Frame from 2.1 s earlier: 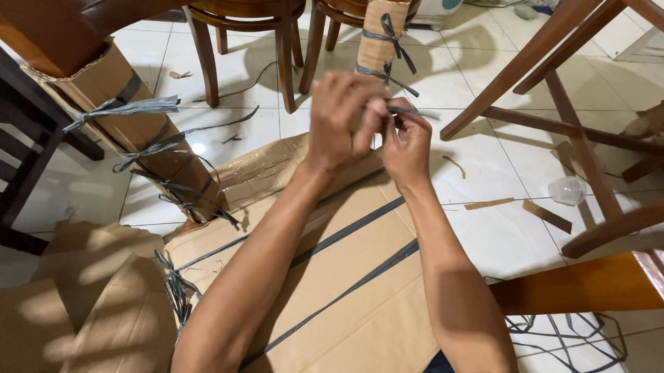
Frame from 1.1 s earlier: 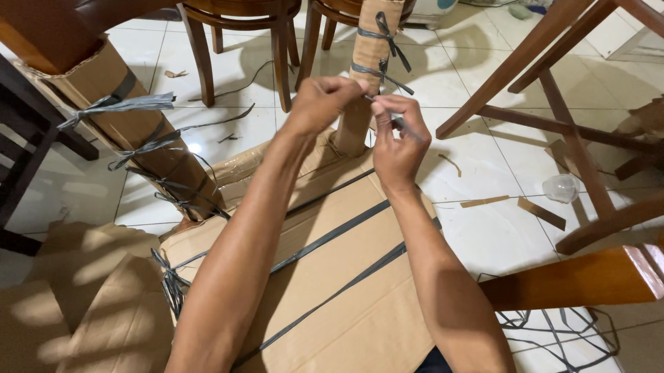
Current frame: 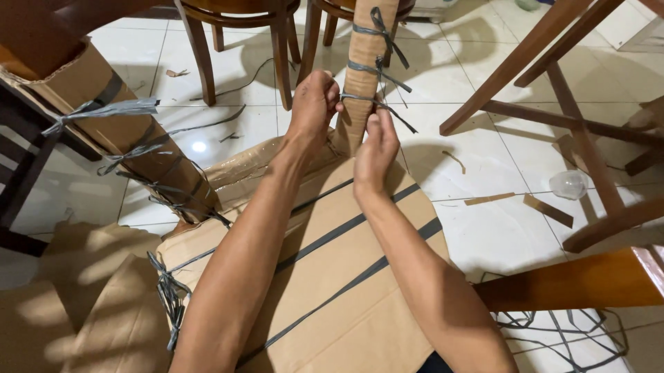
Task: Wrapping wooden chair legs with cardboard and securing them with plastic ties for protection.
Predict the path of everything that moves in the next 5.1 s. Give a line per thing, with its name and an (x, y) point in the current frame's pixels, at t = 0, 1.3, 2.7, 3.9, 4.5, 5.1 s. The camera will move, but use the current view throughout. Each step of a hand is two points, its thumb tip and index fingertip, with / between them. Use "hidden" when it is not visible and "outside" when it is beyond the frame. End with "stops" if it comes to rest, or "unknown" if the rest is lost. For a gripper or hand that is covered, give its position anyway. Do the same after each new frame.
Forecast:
gray plastic tie: (358, 97) (361, 90) (366, 105) (370, 104) (372, 109) (366, 106)
left hand: (325, 73)/(334, 81) (363, 92)/(360, 104) (362, 105)/(355, 100) (366, 98)/(356, 101) (356, 96)/(367, 91) (345, 87)/(342, 86)
right hand: (371, 122)/(359, 109) (361, 94)/(363, 96) (373, 110)/(373, 93) (368, 101)/(374, 90) (368, 101)/(372, 98) (377, 108)/(377, 108)

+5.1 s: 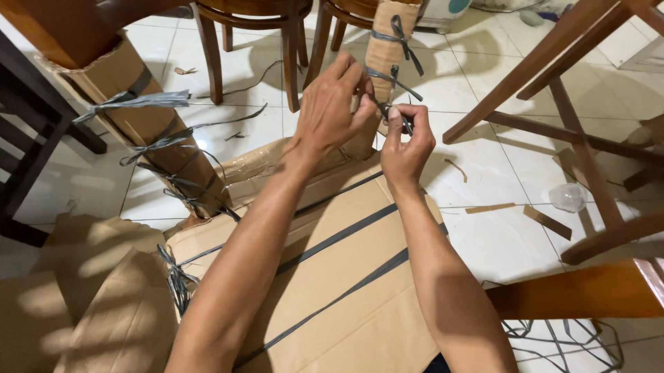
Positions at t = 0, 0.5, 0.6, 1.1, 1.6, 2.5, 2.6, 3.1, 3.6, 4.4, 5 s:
gray plastic tie: hidden hidden hidden hidden hidden hidden hidden hidden outside (479, 202) (402, 122)
left hand: (362, 91)/(360, 89) (372, 97)/(371, 94) (369, 96)/(368, 92) (362, 95)/(360, 85) outside outside outside outside outside (371, 184)/(364, 159) (380, 147)/(364, 123)
right hand: (393, 112)/(393, 112) (400, 110)/(401, 112) (402, 108)/(401, 112) (408, 114)/(401, 113) (466, 211)/(468, 196) outside outside outside outside (488, 225)/(480, 223) (362, 133)/(369, 126)

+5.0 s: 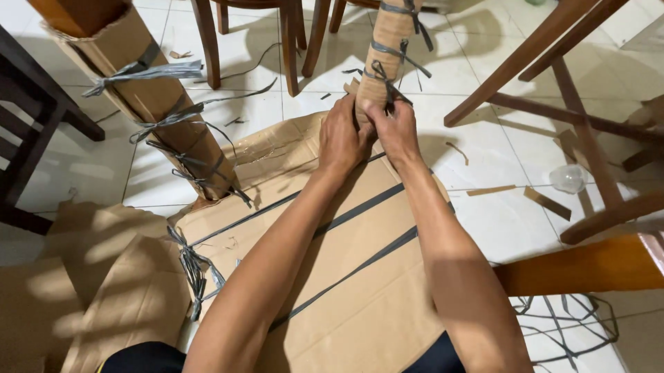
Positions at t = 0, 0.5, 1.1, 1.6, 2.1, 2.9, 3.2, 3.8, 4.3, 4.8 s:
gray plastic tie: (397, 96) (395, 95) (333, 100) (348, 120) (365, 115) (379, 113) (379, 111) (371, 125) (372, 121) (378, 111)
left hand: (375, 122)/(358, 99) (356, 71)/(359, 96) (346, 104)/(349, 104) (350, 115)/(348, 113) (360, 124)/(360, 124) (349, 95)/(371, 82) (359, 109)/(368, 107) (365, 108)/(353, 127) (367, 118)/(366, 128) (365, 102)/(364, 105)
right hand: (357, 107)/(364, 101) (359, 98)/(364, 90) (394, 109)/(387, 108) (370, 126)/(360, 119) (371, 118)/(363, 111) (372, 112)/(364, 112) (373, 116)/(369, 108) (369, 119)/(372, 120) (367, 120)/(373, 122) (395, 114)/(391, 119)

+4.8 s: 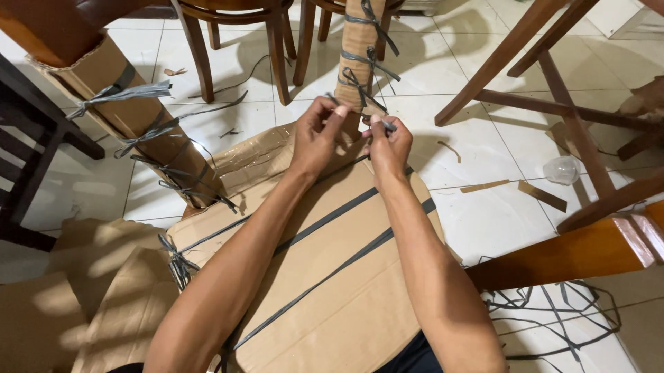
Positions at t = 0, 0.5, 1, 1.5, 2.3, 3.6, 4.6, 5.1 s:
left hand: (343, 107)/(342, 110) (330, 96)/(333, 110) (327, 101)/(332, 110) (330, 102)/(333, 112) (360, 118)/(355, 123) (351, 116)/(350, 114) (350, 114)/(348, 113) (353, 111)/(360, 101)
right hand: (376, 117)/(373, 122) (391, 111)/(379, 114) (365, 116)/(363, 114) (374, 116)/(370, 119) (359, 113)/(356, 112) (357, 119)/(355, 115) (361, 106)/(361, 107) (361, 118)/(364, 110)

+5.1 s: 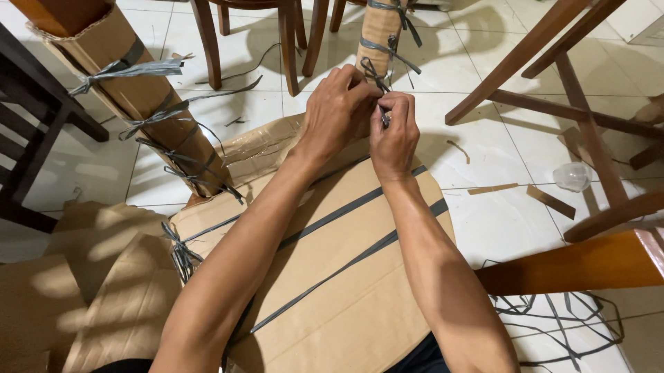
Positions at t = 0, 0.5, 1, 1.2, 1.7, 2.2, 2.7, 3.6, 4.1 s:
left hand: (369, 104)/(377, 94) (372, 108)/(366, 103) (368, 101)/(377, 98) (367, 102)/(370, 97) (367, 100)/(371, 100) (366, 101)/(363, 94) (356, 100)/(354, 94) (373, 107)/(373, 106) (350, 125)/(366, 103)
right hand: (377, 112)/(382, 103) (377, 100)/(381, 98) (381, 100)/(380, 99) (376, 100)/(378, 100) (377, 99)/(377, 100) (375, 99)/(377, 102) (391, 106)/(389, 109) (393, 102)/(390, 102) (436, 86)/(442, 70)

